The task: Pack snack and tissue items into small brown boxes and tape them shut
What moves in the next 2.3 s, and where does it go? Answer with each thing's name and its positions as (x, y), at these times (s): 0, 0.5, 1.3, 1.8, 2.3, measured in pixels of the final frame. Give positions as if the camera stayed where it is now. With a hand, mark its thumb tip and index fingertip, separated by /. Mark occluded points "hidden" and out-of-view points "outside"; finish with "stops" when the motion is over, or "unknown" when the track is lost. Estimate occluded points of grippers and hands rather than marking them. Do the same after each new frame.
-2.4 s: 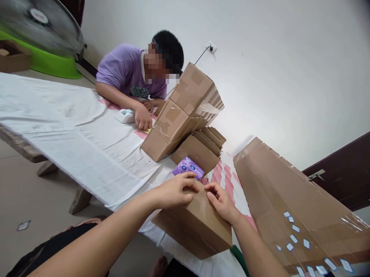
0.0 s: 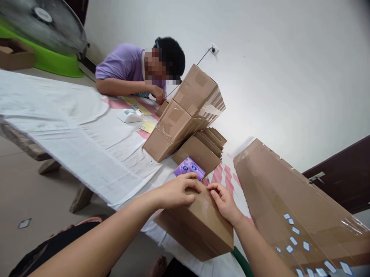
right hand: (212, 190)/(208, 190) (212, 190)/(208, 191) (210, 191)/(207, 189) (221, 186)/(217, 188) (211, 202)/(206, 194)

